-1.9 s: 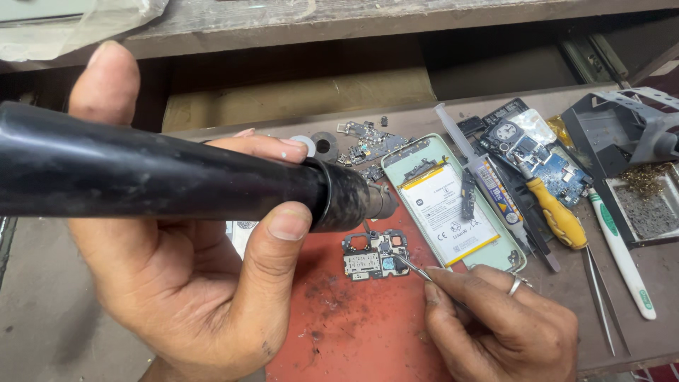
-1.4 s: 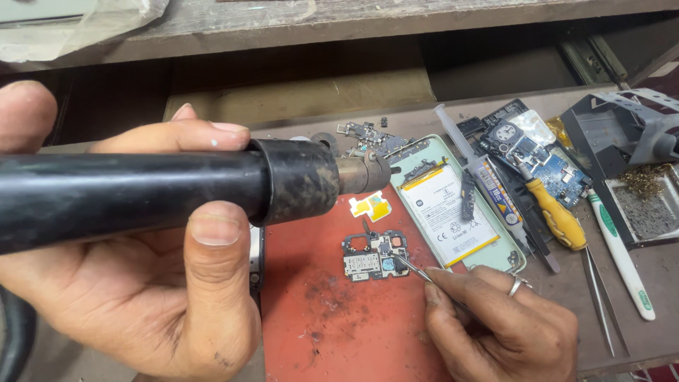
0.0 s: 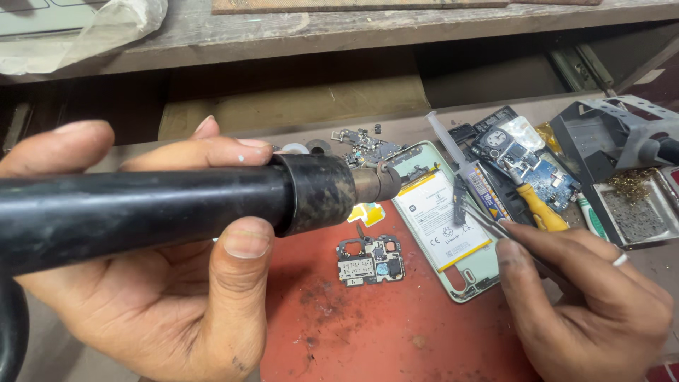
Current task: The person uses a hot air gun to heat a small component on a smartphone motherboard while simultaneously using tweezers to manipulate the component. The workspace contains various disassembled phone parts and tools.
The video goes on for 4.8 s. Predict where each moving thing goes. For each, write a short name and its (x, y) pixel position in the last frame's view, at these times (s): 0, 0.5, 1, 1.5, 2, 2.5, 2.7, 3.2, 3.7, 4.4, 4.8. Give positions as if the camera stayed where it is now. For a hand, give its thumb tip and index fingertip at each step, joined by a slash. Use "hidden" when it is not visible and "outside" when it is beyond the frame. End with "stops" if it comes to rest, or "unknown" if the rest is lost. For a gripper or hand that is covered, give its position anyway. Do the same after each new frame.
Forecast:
black hot air gun: (164, 210) (172, 211) (198, 210) (197, 204) (200, 203) (203, 203) (202, 203) (197, 203) (198, 201) (200, 201) (203, 199)
curved metal tweezers: (507, 238) (496, 252) (479, 250) (478, 251) (478, 253) (489, 259) (484, 261) (473, 266) (504, 266) (500, 261) (499, 260)
left hand: (191, 184)/(39, 144) (263, 219)/(113, 159) (310, 221)/(181, 170) (304, 217)/(184, 166) (303, 215)/(179, 164) (303, 214)/(184, 164) (303, 214)/(185, 165) (300, 215)/(175, 164) (300, 213)/(174, 161) (299, 214)/(178, 163) (303, 214)/(183, 161)
right hand: (507, 243)/(518, 221) (488, 253)/(497, 231) (475, 252)/(482, 232) (471, 253)/(479, 233) (472, 255)/(479, 235) (487, 260)/(493, 242) (509, 276)/(503, 274) (491, 303)/(484, 261) (506, 273)/(508, 252) (500, 269)/(502, 249) (499, 270)/(502, 247)

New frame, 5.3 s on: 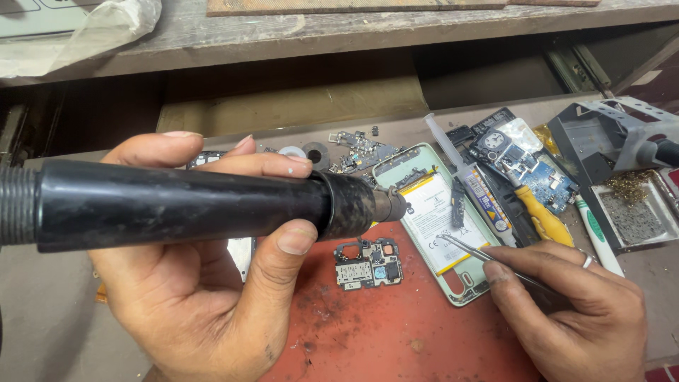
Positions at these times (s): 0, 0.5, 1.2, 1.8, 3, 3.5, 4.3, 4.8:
black hot air gun: (207, 205) (200, 212) (195, 238) (173, 208) (187, 197) (193, 198) (198, 199) (200, 202)
curved metal tweezers: (496, 263) (555, 243) (532, 250) (489, 260) (432, 251) (426, 252) stops
left hand: (305, 212)/(185, 163) (307, 223)/(181, 159) (300, 245)/(162, 191) (291, 219)/(156, 172) (290, 212)/(176, 147) (298, 218)/(189, 150) (300, 217)/(195, 154) (302, 219)/(195, 154)
right hand: (497, 270)/(499, 250) (575, 249)/(562, 267) (557, 252)/(534, 262) (507, 272)/(496, 258) (454, 261)/(443, 240) (448, 257)/(440, 236) (452, 259)/(441, 236) (445, 260)/(438, 239)

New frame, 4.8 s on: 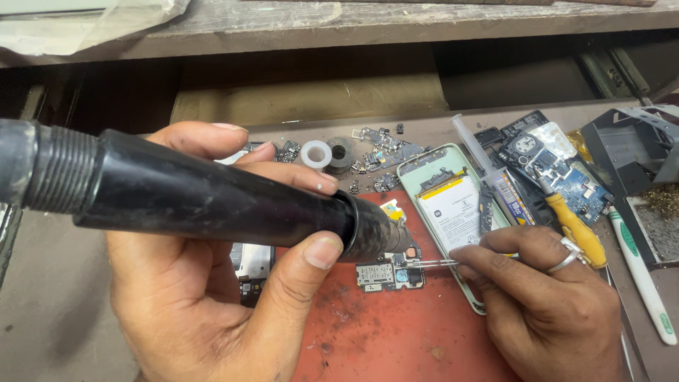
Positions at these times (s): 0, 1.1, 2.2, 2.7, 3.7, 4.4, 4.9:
black hot air gun: (221, 202) (215, 201) (239, 207) (235, 209) (233, 208) (236, 205) (240, 204)
left hand: (329, 225)/(218, 149) (329, 224)/(216, 146) (331, 241)/(249, 153) (335, 238)/(248, 150) (327, 238)/(245, 151) (333, 236)/(246, 148) (335, 236)/(253, 148)
right hand: (470, 270)/(465, 248) (479, 267)/(471, 244) (469, 280)/(468, 258) (467, 280)/(467, 258) (463, 282)/(462, 262) (468, 279)/(467, 260) (467, 279)/(467, 257)

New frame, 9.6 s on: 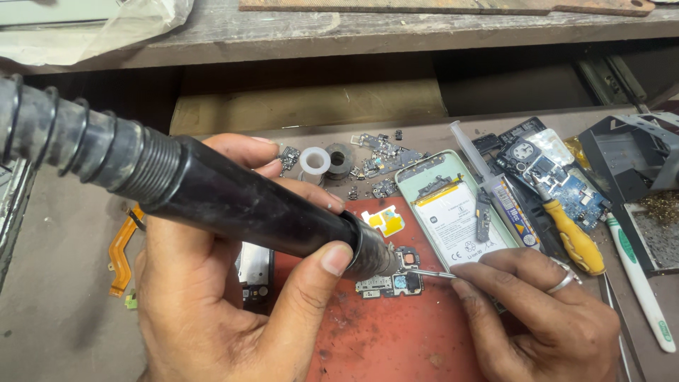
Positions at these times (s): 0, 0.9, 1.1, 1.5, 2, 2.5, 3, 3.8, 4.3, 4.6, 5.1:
black hot air gun: (245, 207) (244, 206) (246, 206) (245, 206) (245, 206) (246, 205) (242, 204) (218, 208) (203, 201) (207, 203) (219, 200)
curved metal tweezers: (450, 276) (450, 276) (450, 276) (450, 278) (449, 276) (506, 253) (515, 247) (506, 264) (507, 265) (503, 264) (452, 262)
left hand: (336, 240)/(262, 152) (334, 240)/(260, 152) (336, 240)/(261, 150) (334, 238)/(260, 150) (335, 236)/(261, 149) (335, 239)/(262, 150) (333, 237)/(259, 149) (320, 233)/(222, 149) (309, 220)/(184, 127) (311, 219)/(206, 127) (316, 230)/(227, 138)
right hand: (465, 285)/(465, 265) (465, 285)/(465, 265) (464, 284)/(465, 266) (463, 285)/(465, 265) (465, 285)/(464, 266) (519, 258)/(521, 238) (526, 262)/(531, 235) (508, 278)/(513, 273) (513, 280)/(521, 268) (515, 277)/(523, 257) (482, 271)/(472, 251)

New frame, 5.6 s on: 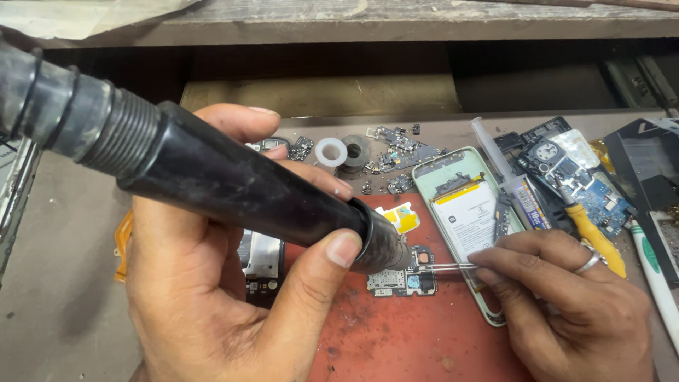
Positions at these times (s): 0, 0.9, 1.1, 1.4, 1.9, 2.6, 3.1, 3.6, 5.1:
black hot air gun: (242, 188) (239, 189) (245, 194) (245, 195) (244, 195) (245, 194) (245, 196) (245, 195) (201, 188)
left hand: (348, 227)/(259, 120) (350, 224)/(258, 121) (349, 230)/(263, 126) (348, 231)/(260, 132) (349, 235)/(263, 127) (349, 233)/(263, 129) (351, 235)/(265, 132) (349, 235)/(262, 129) (311, 211)/(190, 129)

